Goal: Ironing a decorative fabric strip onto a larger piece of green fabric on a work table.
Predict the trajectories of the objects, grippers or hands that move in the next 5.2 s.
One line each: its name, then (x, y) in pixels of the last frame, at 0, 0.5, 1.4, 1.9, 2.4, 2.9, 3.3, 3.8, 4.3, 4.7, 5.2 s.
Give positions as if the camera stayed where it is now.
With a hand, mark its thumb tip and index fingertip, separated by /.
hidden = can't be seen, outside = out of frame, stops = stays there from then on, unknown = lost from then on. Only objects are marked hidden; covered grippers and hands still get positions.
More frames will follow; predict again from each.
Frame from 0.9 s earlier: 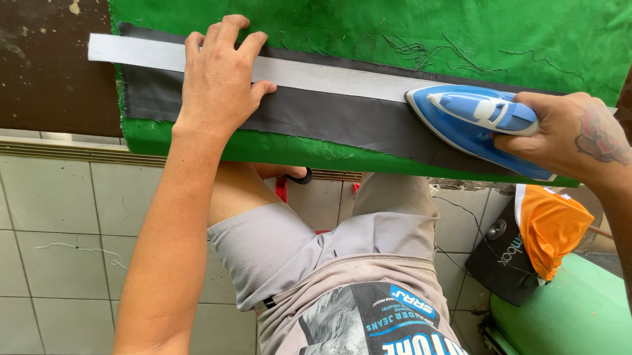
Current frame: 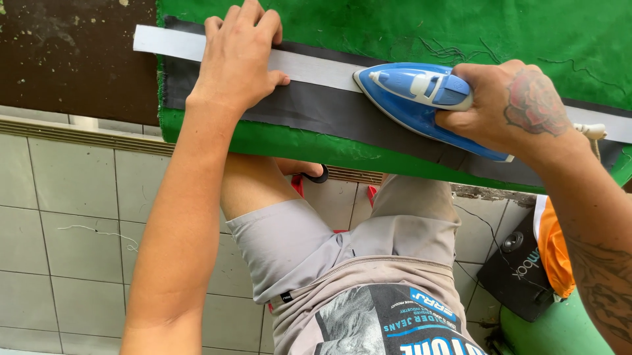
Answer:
blue and white iron: (427, 102) (402, 94) (427, 105) (473, 123) (377, 99) (318, 86) (270, 76) (222, 63) (180, 47) (177, 46) (204, 79)
dark grey fabric strip with white band: (380, 106) (368, 108) (397, 122) (425, 131) (390, 123) (357, 112) (353, 105) (343, 110) stops
left hand: (287, 81)/(272, 44) (273, 81)/(266, 43) (233, 90)/(249, 81) (256, 133)/(270, 145) (202, 96)/(220, 90) (181, 58)/(168, 23) (182, 59)/(159, 48) (161, 65)/(129, 47) (157, 71)/(135, 56) (151, 80)/(133, 60) (159, 82)/(139, 64)
right hand: (443, 117)/(464, 108) (416, 105)/(440, 98) (439, 114)/(452, 112) (486, 135)/(485, 133) (389, 110)/(402, 107) (313, 94)/(325, 89) (265, 83)/(280, 79) (217, 70)/(234, 59) (171, 53)/(187, 43) (169, 56)/(185, 49) (188, 92)/(229, 85)

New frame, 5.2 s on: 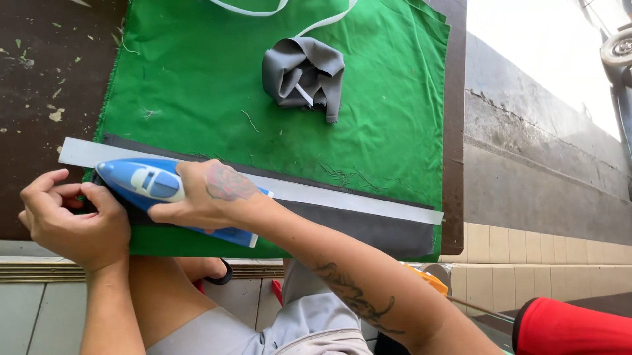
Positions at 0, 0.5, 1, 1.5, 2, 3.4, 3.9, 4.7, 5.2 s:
blue and white iron: (168, 194) (171, 204) (173, 205) (168, 211) (155, 201) (180, 180) (159, 188) (232, 167) (187, 191)
right hand: (155, 206)/(188, 198) (154, 208)/(184, 199) (157, 202)/(186, 200) (146, 200)/(184, 199) (122, 170)/(163, 189) (177, 166)/(180, 156) (152, 173)/(156, 167) (237, 168)/(240, 156) (194, 185)/(203, 180)

